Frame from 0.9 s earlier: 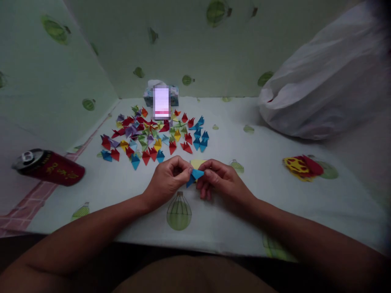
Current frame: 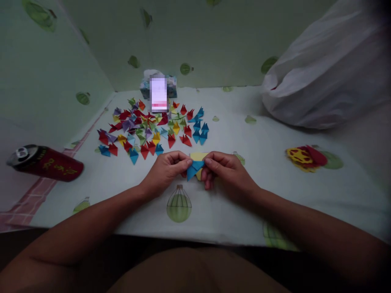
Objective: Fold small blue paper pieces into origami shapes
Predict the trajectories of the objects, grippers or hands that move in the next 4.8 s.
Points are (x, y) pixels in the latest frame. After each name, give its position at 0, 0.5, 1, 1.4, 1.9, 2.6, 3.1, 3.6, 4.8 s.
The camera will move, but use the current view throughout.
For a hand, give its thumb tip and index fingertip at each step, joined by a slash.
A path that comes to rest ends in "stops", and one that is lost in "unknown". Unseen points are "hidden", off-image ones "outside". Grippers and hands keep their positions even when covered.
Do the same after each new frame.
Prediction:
left hand: (195, 162)/(191, 167) (194, 159)/(190, 164) (196, 161)/(192, 168) (197, 162)/(193, 169) (197, 161)/(193, 167) (196, 160)/(192, 165) (197, 160)/(191, 166) (200, 163)/(196, 160) (198, 166)/(195, 169)
right hand: (202, 160)/(205, 170) (202, 160)/(203, 166) (200, 166)/(204, 170) (200, 166)/(204, 169) (198, 165)/(202, 169) (198, 164)/(202, 168) (196, 165)/(199, 169) (203, 159)/(207, 165) (197, 168)/(199, 179)

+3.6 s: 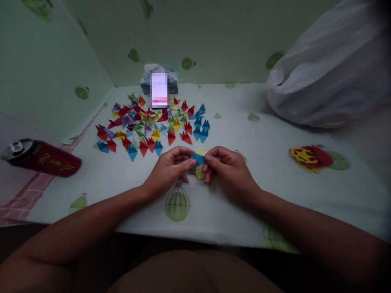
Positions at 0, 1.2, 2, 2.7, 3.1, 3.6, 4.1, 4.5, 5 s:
small blue origami paper: (198, 160) (195, 172) (196, 175) (192, 171) (193, 168) (193, 167) (194, 168) (198, 166) (199, 167)
left hand: (199, 161)/(195, 157) (197, 164)/(194, 167) (198, 166)/(195, 168) (196, 161)/(191, 165) (195, 159)/(189, 164) (197, 159)/(192, 164) (198, 161)/(193, 168) (197, 160)/(191, 166) (198, 161)/(194, 171)
right hand: (202, 156)/(207, 163) (196, 166)/(198, 177) (198, 169)/(204, 181) (195, 169)/(201, 177) (199, 164)/(207, 176) (195, 165)/(204, 177) (195, 168)/(202, 176) (197, 163)/(201, 169) (198, 165)/(205, 175)

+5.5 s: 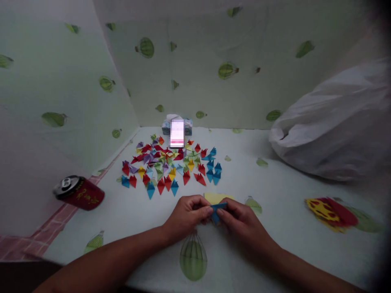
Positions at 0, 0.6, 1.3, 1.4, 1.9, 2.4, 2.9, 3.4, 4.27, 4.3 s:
small blue origami paper: (217, 212) (202, 191) (206, 194) (206, 194) (205, 192) (206, 192) (204, 197) (207, 199) (205, 202) (205, 202)
left hand: (216, 209)/(210, 215) (202, 188)/(199, 196) (204, 192)/(200, 199) (204, 194)/(202, 197) (206, 196)/(199, 189) (207, 198)/(204, 195) (199, 199)/(200, 202) (203, 202)/(199, 212) (204, 193)/(205, 198) (205, 193)/(205, 199)
right hand: (216, 210)/(218, 221) (201, 190)/(208, 197) (203, 196)/(206, 199) (205, 197)/(209, 200) (210, 197)/(213, 201) (210, 197)/(210, 202) (211, 199)/(210, 200) (215, 201)/(208, 198) (210, 202)/(207, 207) (210, 203)/(207, 208)

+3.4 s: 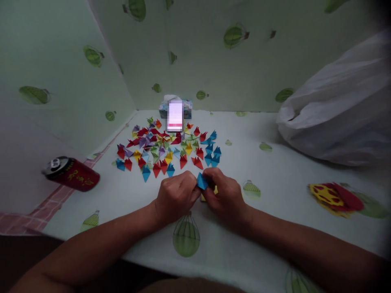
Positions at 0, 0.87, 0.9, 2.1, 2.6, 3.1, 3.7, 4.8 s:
small blue origami paper: (202, 181) (199, 184) (199, 184) (203, 187) (199, 179) (199, 177) (196, 171) (197, 170)
left hand: (198, 185)/(192, 194) (199, 175)/(199, 181) (199, 175)/(199, 181) (201, 178)/(195, 187) (195, 171)/(192, 178) (195, 171)/(193, 177) (194, 168)/(190, 172) (198, 176)/(191, 175)
right hand: (210, 184)/(202, 180) (205, 184)/(201, 189) (204, 185)/(201, 190) (205, 183)/(194, 177) (203, 178)/(200, 162) (203, 174)/(202, 160) (196, 174)/(201, 174) (204, 170)/(205, 173)

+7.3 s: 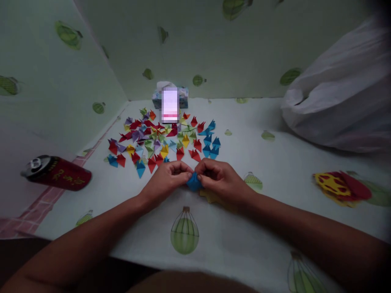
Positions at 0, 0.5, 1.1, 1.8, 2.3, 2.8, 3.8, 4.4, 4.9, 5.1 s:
small blue origami paper: (194, 182) (195, 183) (194, 183) (195, 185) (195, 185) (190, 178) (194, 183) (193, 182) (196, 174) (196, 174)

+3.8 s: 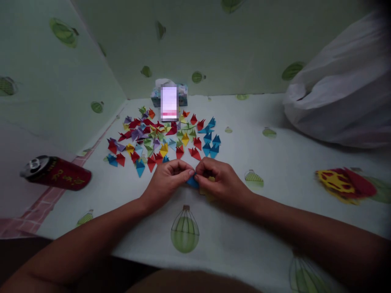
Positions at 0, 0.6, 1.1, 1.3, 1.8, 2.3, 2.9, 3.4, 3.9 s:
small blue origami paper: (193, 181) (192, 181) (195, 173) (195, 172) (198, 179) (196, 173) (195, 170) (196, 173) (192, 174)
left hand: (197, 171)/(193, 173) (195, 171)/(192, 173) (196, 170)/(191, 176) (195, 170)/(191, 176) (199, 177)/(195, 178) (197, 172)/(190, 179) (196, 170)/(188, 178) (196, 172)/(186, 180) (194, 167)/(186, 176)
right hand: (197, 176)/(203, 181) (192, 176)/(201, 181) (195, 170)/(205, 177) (196, 170)/(204, 178) (195, 169)/(205, 178) (194, 168)/(206, 177) (199, 160)/(205, 178) (195, 164)/(207, 180) (192, 167)/(203, 180)

